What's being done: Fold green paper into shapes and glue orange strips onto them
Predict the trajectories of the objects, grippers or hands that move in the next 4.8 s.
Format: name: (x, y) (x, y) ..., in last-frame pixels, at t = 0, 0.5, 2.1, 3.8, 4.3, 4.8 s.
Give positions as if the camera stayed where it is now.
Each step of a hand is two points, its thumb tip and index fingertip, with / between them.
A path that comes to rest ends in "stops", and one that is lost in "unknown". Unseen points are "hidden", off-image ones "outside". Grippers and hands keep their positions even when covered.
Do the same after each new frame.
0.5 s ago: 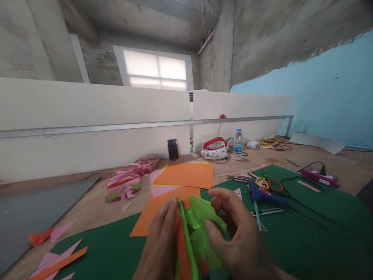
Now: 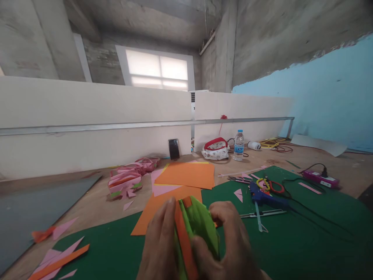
folded green paper with orange strips: (192, 236) (201, 247) (196, 264) (196, 252) (203, 275) (206, 277)
right hand: (201, 237)/(208, 218) (245, 215)/(226, 183) (202, 242)/(214, 254) (217, 250)/(225, 269) (218, 249)/(223, 263) (215, 243)/(229, 253)

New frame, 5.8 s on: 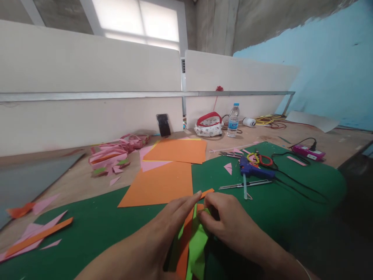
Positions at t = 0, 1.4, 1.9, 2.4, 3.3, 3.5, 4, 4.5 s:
folded green paper with orange strips: (191, 243) (197, 243) (198, 228) (201, 224) (186, 194) (192, 190) (196, 207) (197, 206)
left hand: outside/(198, 199) (190, 265)/(207, 195) (184, 250)/(202, 188) (193, 234)/(206, 187) (182, 211)/(171, 171) (186, 214)/(170, 170) (190, 209)/(194, 199) (190, 216)/(189, 188)
right hand: (205, 212)/(213, 217) (198, 199)/(198, 212) (205, 189)/(200, 182) (202, 186)/(198, 179) (187, 218)/(193, 176) (198, 211)/(192, 182) (215, 212)/(195, 186) (209, 227)/(207, 176)

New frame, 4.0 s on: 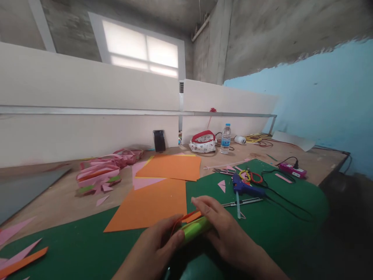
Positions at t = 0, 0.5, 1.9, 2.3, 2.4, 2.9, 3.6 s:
folded green paper with orange strips: (191, 228) (192, 226) (173, 228) (173, 233) (172, 234) (181, 233) (182, 225)
left hand: (185, 230)/(189, 219) (185, 238)/(184, 207) unknown
right hand: (210, 233)/(191, 204) (204, 250)/(203, 194) (193, 233)/(191, 229) (192, 236)/(194, 238) (194, 236)/(196, 237) (195, 216)/(197, 222) (196, 219)/(194, 190)

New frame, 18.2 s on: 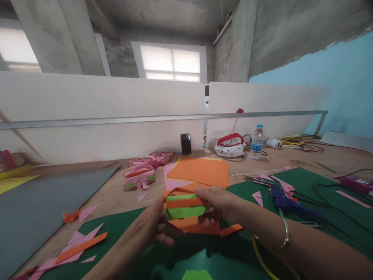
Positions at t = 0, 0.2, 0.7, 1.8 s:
left hand: (169, 196)/(177, 200) (176, 210)/(168, 188) (181, 224)/(177, 195) (178, 214)/(172, 212)
right hand: (193, 190)/(192, 207) (196, 186)/(190, 209) (195, 192)/(189, 214) (193, 216)/(190, 205)

